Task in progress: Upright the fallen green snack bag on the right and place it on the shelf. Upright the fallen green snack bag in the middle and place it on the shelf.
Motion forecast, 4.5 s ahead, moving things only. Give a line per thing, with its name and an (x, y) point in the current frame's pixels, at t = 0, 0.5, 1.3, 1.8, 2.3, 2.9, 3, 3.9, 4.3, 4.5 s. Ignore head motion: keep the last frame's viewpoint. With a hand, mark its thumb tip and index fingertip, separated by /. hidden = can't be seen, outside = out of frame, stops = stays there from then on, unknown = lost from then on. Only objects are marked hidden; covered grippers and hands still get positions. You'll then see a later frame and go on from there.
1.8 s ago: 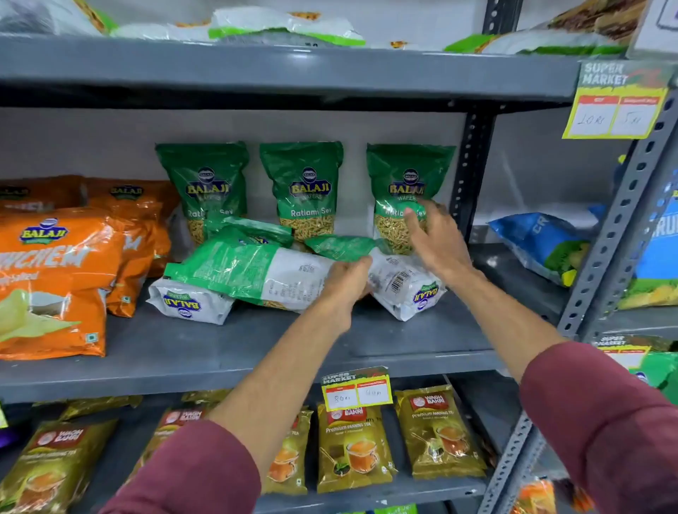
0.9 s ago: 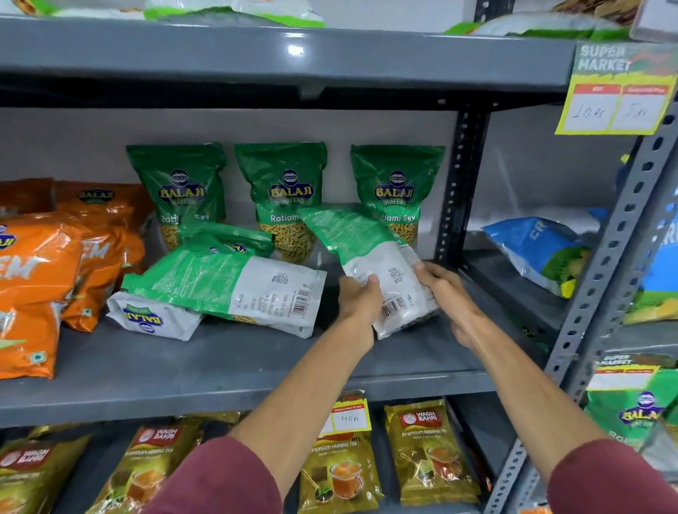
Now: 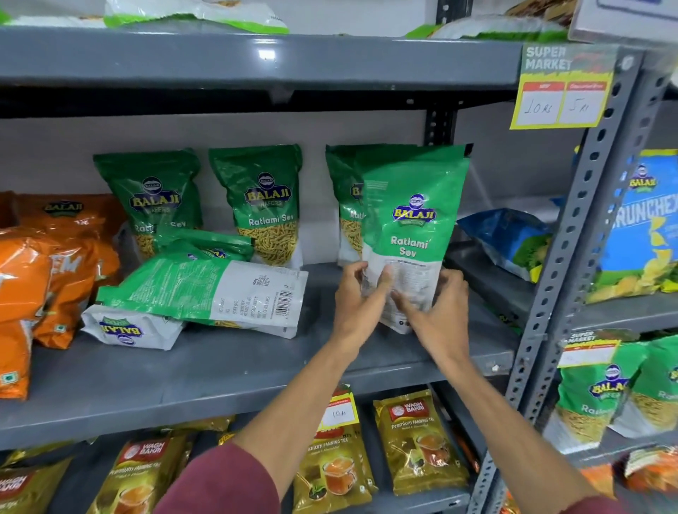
green Balaji Ratlami Sev bag: (411, 233) (383, 230) (386, 227) (407, 236) (424, 241) stops
green Balaji Ratlami Sev bag: (209, 290) (209, 290) (209, 290) (209, 290) (209, 290) (209, 290) (216, 292) (261, 239) stops
left hand: (393, 270)/(375, 268) (346, 238)/(369, 261) (343, 249)/(358, 259) (361, 258)/(374, 267) (372, 269)/(381, 270) (235, 297)/(229, 311) (245, 296)/(237, 317) (237, 286)/(247, 257) (241, 283)/(221, 262) (267, 285)/(247, 273)
right hand: (395, 295)/(429, 277) (342, 333)/(350, 286) (414, 250)/(410, 251) (441, 257)/(431, 255) (461, 270)/(459, 259) (264, 260)/(267, 248) (256, 249)/(263, 247) (286, 282)/(305, 257) (282, 287)/(305, 262) (279, 287)/(304, 266)

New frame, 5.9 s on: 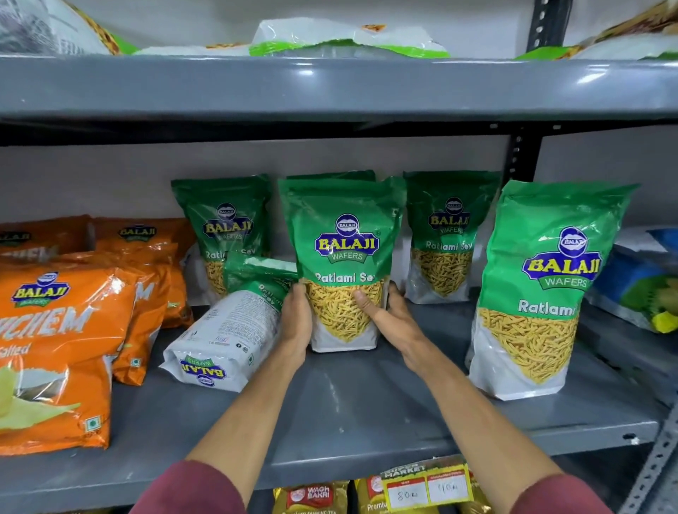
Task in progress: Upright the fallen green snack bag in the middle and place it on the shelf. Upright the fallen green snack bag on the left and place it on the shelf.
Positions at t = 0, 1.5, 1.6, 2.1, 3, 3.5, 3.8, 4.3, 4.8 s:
green Balaji Ratlami Sev bag: (343, 263) (390, 295) stops
green Balaji Ratlami Sev bag: (233, 326) (233, 326) (233, 326) (229, 326) (200, 282) (190, 282) (205, 278) (214, 270) (202, 287)
left hand: (300, 287)/(321, 294) (246, 292)/(251, 278) (216, 286)/(220, 273) (211, 314)/(215, 321) (213, 319)/(196, 301) (202, 291)/(194, 291) (186, 289)/(200, 284) (180, 284)/(195, 281) (168, 303)/(186, 299)
right hand: (356, 291)/(370, 276) (380, 387)/(386, 348) (316, 400)/(309, 367) (246, 316)/(267, 316) (222, 338)/(261, 295) (199, 332)/(202, 318) (232, 299)/(281, 274) (230, 326)/(267, 293) (224, 349)/(257, 307)

